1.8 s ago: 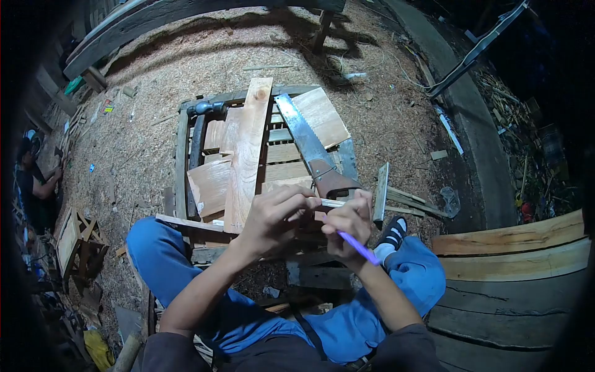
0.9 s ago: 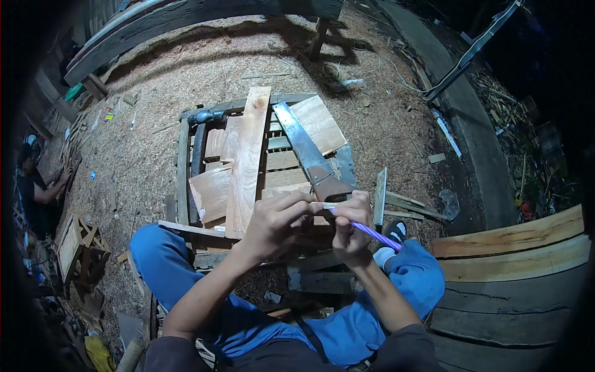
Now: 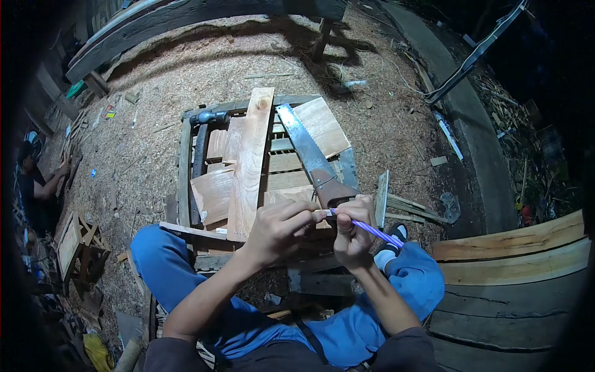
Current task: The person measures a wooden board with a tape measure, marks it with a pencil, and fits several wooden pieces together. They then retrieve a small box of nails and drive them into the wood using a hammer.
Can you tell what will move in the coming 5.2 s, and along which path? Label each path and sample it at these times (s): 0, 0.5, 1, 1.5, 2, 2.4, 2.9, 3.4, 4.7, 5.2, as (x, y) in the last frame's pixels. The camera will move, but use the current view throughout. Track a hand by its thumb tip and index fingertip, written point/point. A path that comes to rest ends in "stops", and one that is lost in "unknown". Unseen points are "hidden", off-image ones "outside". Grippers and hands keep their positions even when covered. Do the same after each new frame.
purple pen: (370, 230) (364, 237) (253, 186) stops
small plywood piece: (322, 215) (312, 197) (224, 180) (247, 200) (289, 206) (289, 198) (287, 204) (274, 200) (297, 200) (303, 204)
long wooden plank with attached crosspiece: (250, 165) (250, 165) (250, 165) (250, 165) (250, 165) (251, 159) (242, 157) (236, 143) (282, 155) (283, 158)
left hand: (303, 227)/(319, 214) (285, 212)/(293, 198) (206, 192)/(211, 177) (236, 218)/(231, 203) (279, 222)/(284, 209) (262, 214)/(241, 175) (247, 214)/(224, 179) (246, 218)/(224, 184) (283, 241)/(255, 185) (286, 237)/(256, 180)
right hand: (337, 214)/(339, 212) (333, 210)/(336, 200) (300, 189)/(289, 157) (289, 220)/(281, 195) (314, 210)/(309, 184) (317, 204)/(312, 188) (321, 206)/(306, 192) (301, 205)/(295, 190) (300, 213)/(298, 198) (303, 211)/(302, 194)

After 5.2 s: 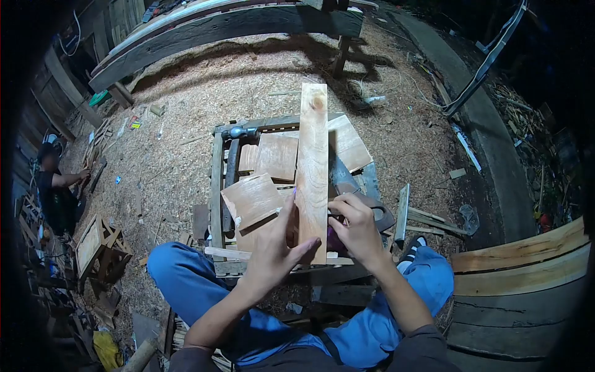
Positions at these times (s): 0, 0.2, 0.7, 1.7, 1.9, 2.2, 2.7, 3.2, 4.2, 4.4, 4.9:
small plywood piece: (330, 213) (331, 212) (332, 215) (291, 210) (290, 211) (289, 211) hidden hidden hidden hidden hidden
left hand: (315, 242)/(289, 190) (314, 243)/(290, 193) (306, 235)/(290, 190) (286, 215)/(286, 209) (285, 220)/(285, 210) (283, 219)/(289, 208) (308, 269)/(299, 201) (307, 262)/(297, 202) (303, 258)/(300, 199) (304, 258)/(301, 200) (303, 258)/(293, 187)
right hand: (330, 220)/(330, 204) (330, 218)/(331, 200) (333, 217)/(328, 202) (329, 218)/(322, 205) (325, 219)/(320, 203) (327, 216)/(320, 202) (327, 211)/(321, 197) (330, 212)/(320, 196) (332, 214)/(320, 192) stops

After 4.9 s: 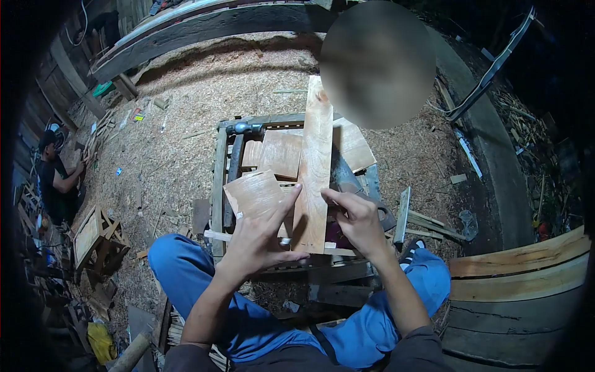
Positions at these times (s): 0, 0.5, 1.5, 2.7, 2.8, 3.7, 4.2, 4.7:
small wooden box of nails: hidden hidden hidden hidden hidden (412, 250) (384, 243) (406, 241)
left hand: (304, 256)/(298, 184) (311, 260)/(296, 185) (311, 261)/(300, 207) (303, 235)/(305, 204) (304, 230)/(307, 203) (390, 287)/(411, 272) (379, 261)/(385, 241) (393, 263)/(407, 247)
right hand: (337, 212)/(327, 188) (337, 216)/(327, 197) (337, 214)/(327, 194) (333, 213)/(330, 199) (327, 215)/(325, 201) (429, 244)/(431, 234) (390, 257)/(393, 248) (410, 259)/(410, 253)

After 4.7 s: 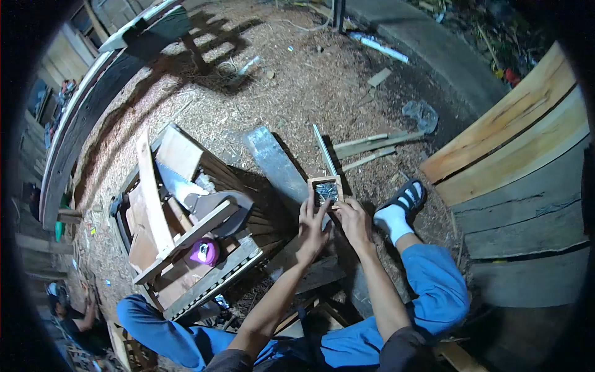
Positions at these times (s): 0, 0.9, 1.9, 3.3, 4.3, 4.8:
small wooden box of nails: (325, 193) (188, 271) (312, 212) (318, 216) (308, 253) (309, 246)
left hand: (328, 224)/(328, 199) (222, 296)/(169, 259) (324, 238)/(298, 198) (325, 228)/(309, 200) (318, 278)/(285, 233) (314, 274)/(290, 246)
right hand: (343, 210)/(337, 203) (224, 291)/(205, 279) (319, 212)/(318, 192) (324, 215)/(324, 212) (310, 248)/(319, 246) (320, 222)/(319, 213)

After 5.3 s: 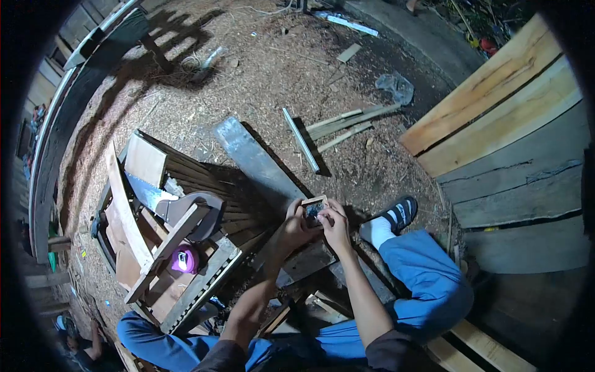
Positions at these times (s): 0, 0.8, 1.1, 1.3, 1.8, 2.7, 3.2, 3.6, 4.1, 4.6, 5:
small wooden box of nails: (315, 211) (320, 227) (317, 222) (315, 218) (317, 217) (255, 286) (152, 322) (134, 321) (94, 257) (103, 230) (101, 234)
left hand: (323, 228)/(308, 203) (315, 253)/(302, 228) (315, 241)/(304, 221) (316, 232)/(309, 212) (318, 230)/(313, 210) (276, 308)/(237, 276) (184, 338)/(136, 314) (163, 337)/(120, 310) (112, 271)/(87, 253) (116, 243)/(99, 233) (117, 249)/(91, 231)
right hand: (321, 217)/(322, 213) (331, 230)/(331, 226) (329, 224)/(328, 220) (326, 222)/(326, 218) (327, 224)/(327, 220) (283, 296)/(285, 289) (164, 334)/(162, 324) (143, 328)/(140, 319) (102, 261)/(99, 256) (111, 245)/(106, 241) (122, 260)/(112, 257)

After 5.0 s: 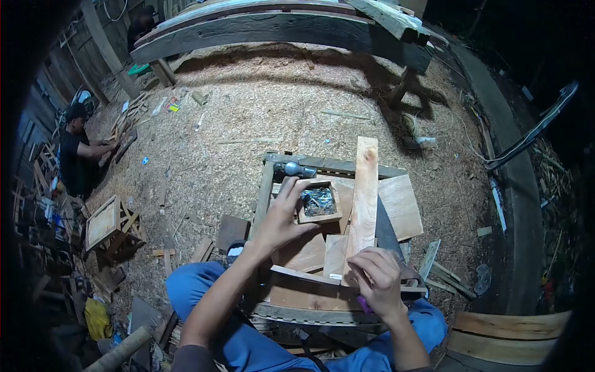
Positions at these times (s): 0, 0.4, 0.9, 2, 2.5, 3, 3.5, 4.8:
small plywood piece: (336, 254) (336, 254) (336, 254) (341, 253) (341, 269) (347, 278) (343, 293) (342, 291)
long wooden plank with attached crosspiece: (364, 209) (364, 212) (363, 215) (360, 223) (363, 229) (370, 235) (367, 240) (365, 232)
left hand: (315, 227)/(309, 183) (326, 226)/(320, 179) (339, 295)/(349, 277) (337, 269)/(342, 231) (337, 269)/(338, 246) (334, 287)/(348, 268) (326, 296)/(348, 281) (339, 291)/(360, 281)
right hand: (354, 268)/(354, 259) (366, 271)/(368, 264) (379, 286)/(376, 278) (367, 285)/(367, 275) (376, 293)/(377, 283) (382, 306)/(386, 295) (380, 307)/(383, 299) (380, 291)/(379, 282)

